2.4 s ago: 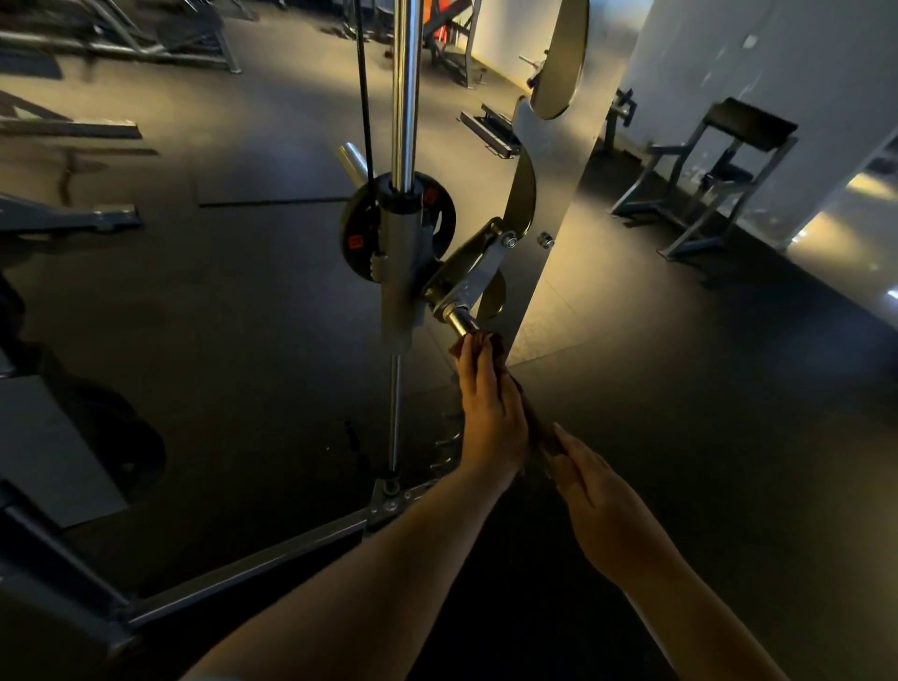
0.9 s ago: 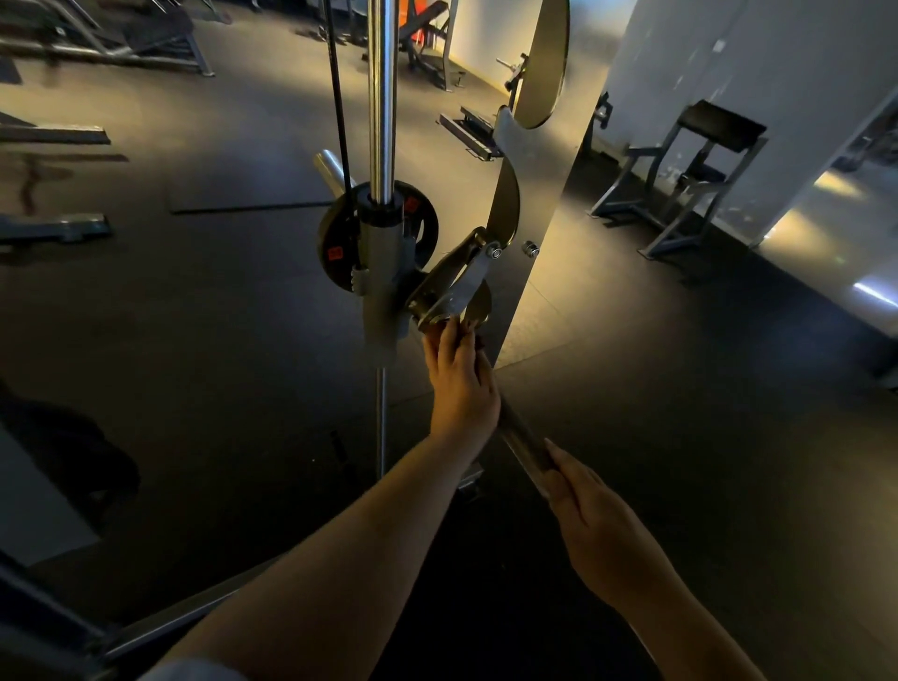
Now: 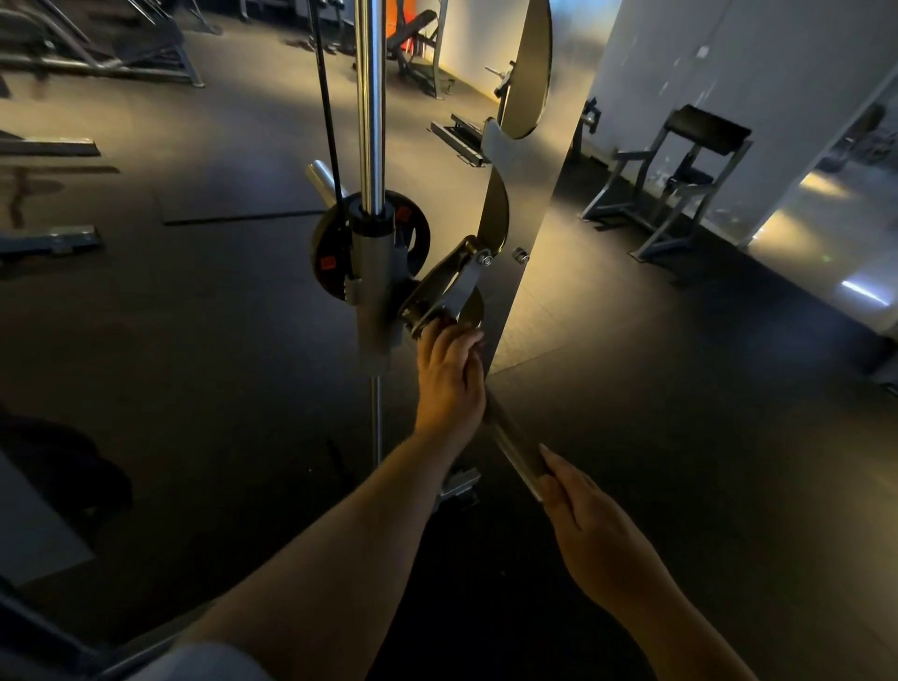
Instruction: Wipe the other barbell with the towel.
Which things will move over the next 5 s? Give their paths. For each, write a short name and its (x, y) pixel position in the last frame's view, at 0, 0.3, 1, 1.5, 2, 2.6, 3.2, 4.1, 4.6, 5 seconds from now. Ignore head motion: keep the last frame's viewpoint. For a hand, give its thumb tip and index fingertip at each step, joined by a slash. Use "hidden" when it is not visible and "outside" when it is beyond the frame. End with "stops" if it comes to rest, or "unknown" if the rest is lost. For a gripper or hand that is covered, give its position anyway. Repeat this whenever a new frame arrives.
dark red towel: (449, 334) (450, 340) (467, 384) (472, 390) (513, 443) (558, 485) (585, 513) outside (688, 667) (626, 604)
left hand: (473, 357)/(480, 335) (464, 348)/(456, 321) (496, 397)/(480, 356) (499, 398)/(490, 360) (541, 455)/(519, 409) (569, 495)/(547, 445) (592, 518)/(582, 473) outside/(699, 644) outside/(673, 620) (668, 616)/(626, 549)
right hand: (540, 479)/(536, 444) (540, 477)/(535, 443) (543, 475)/(534, 444) (577, 523)/(565, 482) (603, 558)/(580, 517) (647, 608)/(613, 559) (690, 649)/(649, 606) outside/(709, 672) outside/(710, 675) (718, 674)/(677, 637)

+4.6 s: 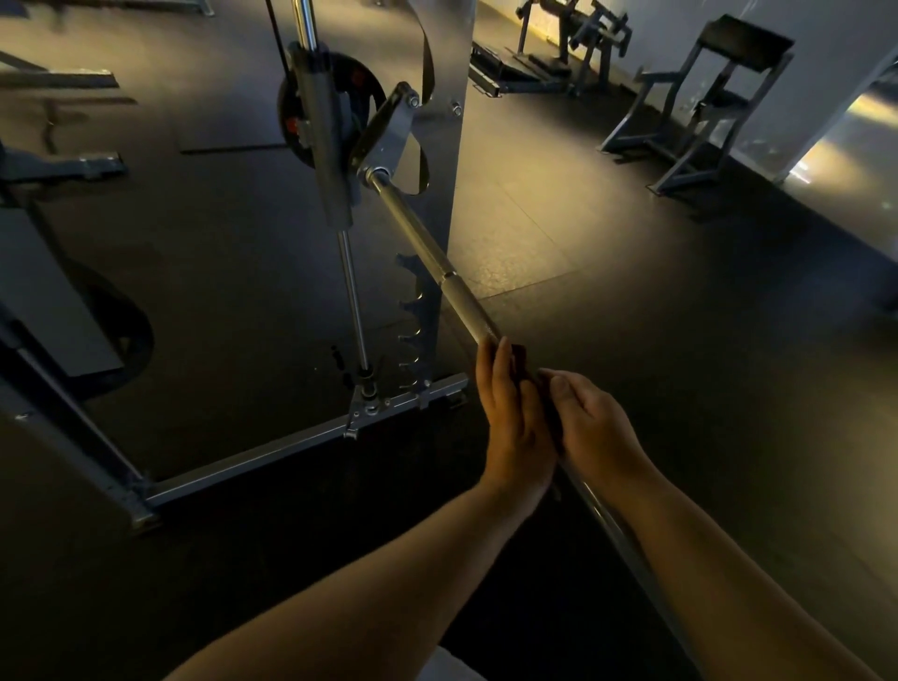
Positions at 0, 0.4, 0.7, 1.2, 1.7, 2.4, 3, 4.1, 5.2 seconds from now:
dark red towel: (516, 365) (479, 327) (474, 308) (479, 307) (472, 301) (436, 248) (410, 212) (390, 196) (403, 209)
left hand: (527, 383)/(510, 336) (509, 337)/(479, 287) (481, 304)/(445, 264) (486, 308)/(478, 274) (488, 307)/(496, 284) (445, 239)/(453, 227) (420, 208)/(409, 182) (396, 199)/(382, 192) (409, 186)/(411, 195)
right hand: (556, 378)/(532, 371) (534, 365)/(512, 347) (541, 350)/(524, 337) (518, 338)/(499, 323) (509, 334)/(491, 322) (479, 309)/(466, 301) (462, 284)/(454, 277) (452, 273)/(449, 264) (455, 268)/(446, 267)

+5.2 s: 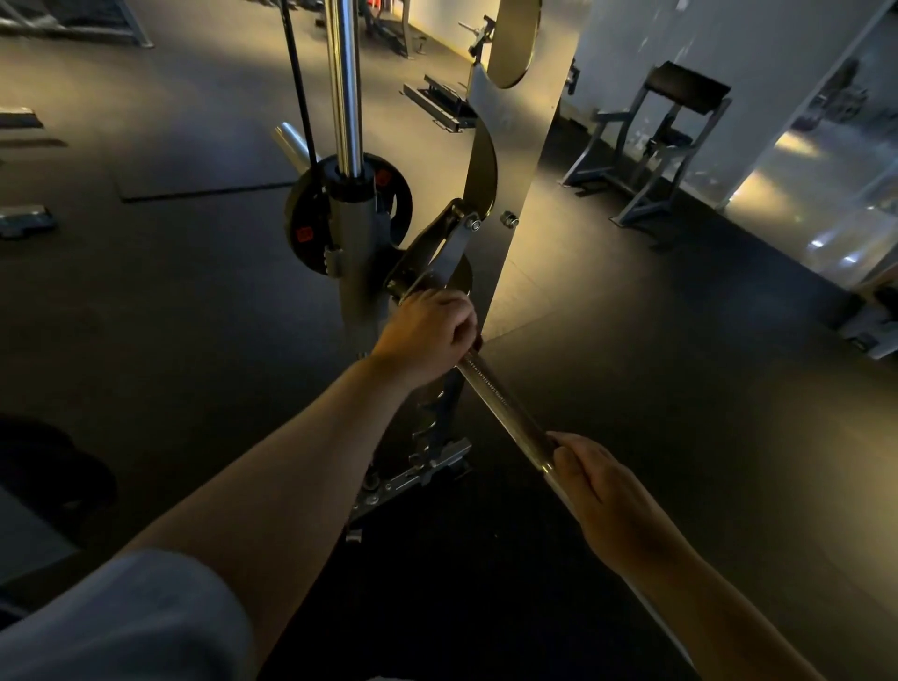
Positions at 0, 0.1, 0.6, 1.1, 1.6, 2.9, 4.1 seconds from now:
dark red towel: (463, 348) (412, 341) (456, 354) (484, 398) (505, 413) (546, 436) (536, 429)
left hand: (472, 323)/(470, 330) (485, 332)/(484, 341) (483, 345)/(487, 346) (514, 388)/(523, 381) (539, 425)/(552, 407) (552, 447)/(544, 409) (549, 439)/(528, 395)
right hand: (560, 449)/(538, 437) (559, 449)/(541, 438) (558, 450)/(539, 439) (559, 453)/(543, 441) (567, 458)/(549, 461) (676, 570)/(641, 560) (637, 533)/(607, 516)

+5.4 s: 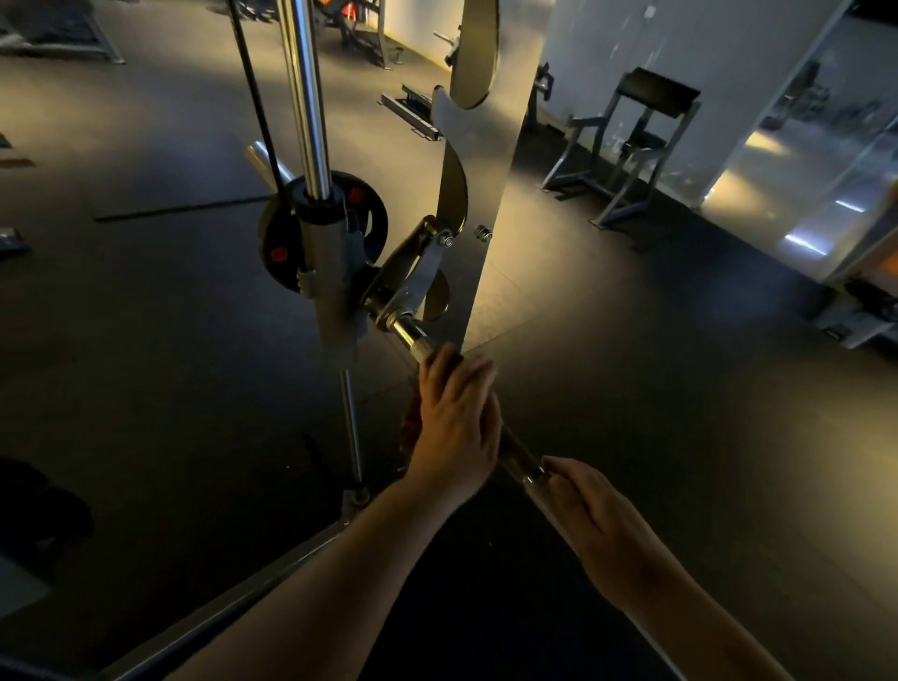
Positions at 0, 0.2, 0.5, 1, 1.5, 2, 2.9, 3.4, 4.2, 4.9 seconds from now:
dark red towel: (421, 410) (434, 410) (454, 410) (487, 411) (538, 556) (558, 570) (610, 584) outside (640, 599) (613, 560)
left hand: (493, 400)/(496, 363) (480, 370)/(479, 374) (471, 348)/(458, 365) (499, 400)/(493, 400) (578, 514)/(578, 487) (606, 513)/(601, 510) (644, 563)/(661, 517) (594, 528)/(591, 528) (593, 556)/(596, 549) (570, 524)/(563, 520)
right hand: (548, 481)/(531, 474) (550, 479)/(533, 472) (557, 480)/(544, 488) (636, 608)/(633, 561) (658, 646)/(670, 591) (650, 628)/(664, 581) (576, 606)/(657, 549) outside (604, 602)/(664, 562) (608, 578)/(643, 538)

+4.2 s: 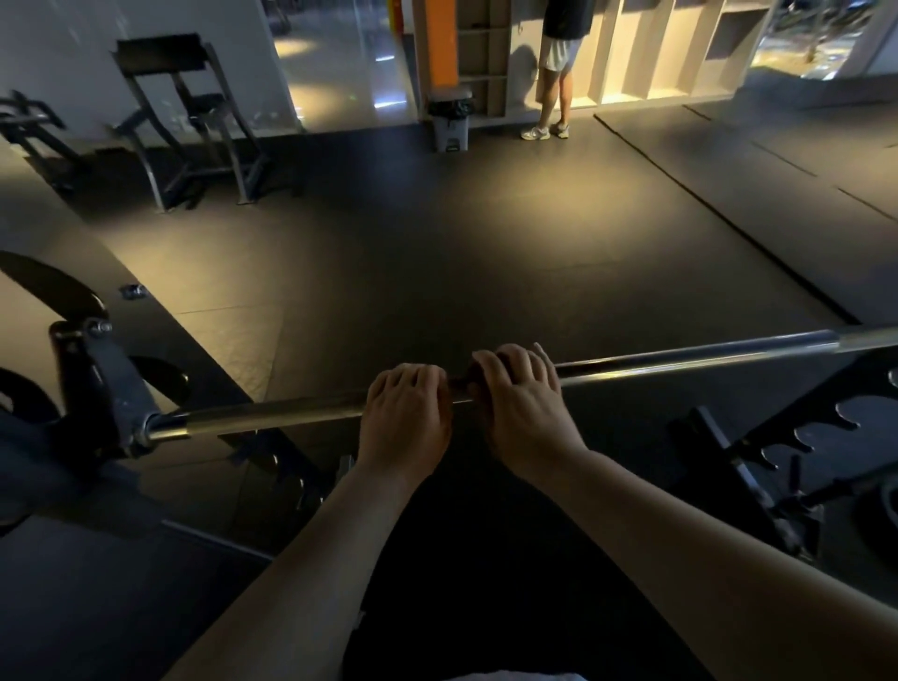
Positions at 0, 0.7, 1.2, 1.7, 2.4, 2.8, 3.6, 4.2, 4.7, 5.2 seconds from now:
dark red towel: (484, 382) (456, 382) (543, 368) (600, 360) (743, 338) (763, 333) (823, 332) (886, 321) outside outside
left hand: (447, 394)/(446, 388) (421, 395)/(416, 398) (497, 383)/(494, 380) (556, 373)/(548, 380) (623, 354)/(609, 372) (663, 347)/(645, 368) (778, 342)/(765, 351) (866, 331)/(843, 343) outside/(882, 337) outside
right hand: (474, 406)/(474, 352) (462, 393)/(456, 354) (552, 376)/(547, 349) (600, 377)/(597, 341) (756, 327)/(744, 321) (766, 336)/(761, 315) (826, 333)/(809, 313) outside/(879, 304) outside outside

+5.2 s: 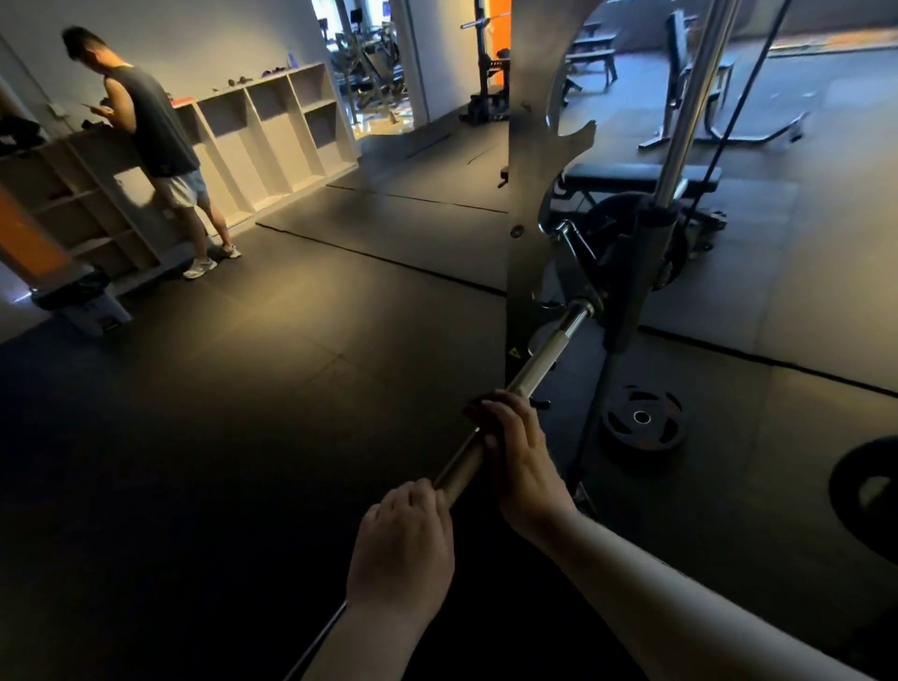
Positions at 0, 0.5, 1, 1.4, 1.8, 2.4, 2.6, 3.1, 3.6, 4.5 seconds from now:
dark red towel: (485, 416) (538, 369) (578, 324) (574, 335) (558, 355) (558, 350) (573, 335) (552, 364) (533, 392) (489, 452)
left hand: (446, 486)/(443, 480) (485, 438)/(478, 433) (519, 395)/(506, 371) (533, 375)/(521, 347) (525, 392)/(514, 354) (506, 414)/(500, 376) (494, 431)/(492, 389) (472, 464)/(474, 414) (446, 502)/(450, 443) (399, 568)/(410, 494)
right hand: (489, 435)/(483, 400) (528, 382)/(549, 358) (570, 330)/(576, 318) (565, 336)/(568, 319) (545, 362)/(576, 345) (550, 355)/(576, 340) (563, 339)/(586, 329) (541, 371)/(567, 353) (526, 391)/(551, 372) (478, 455)/(506, 435)

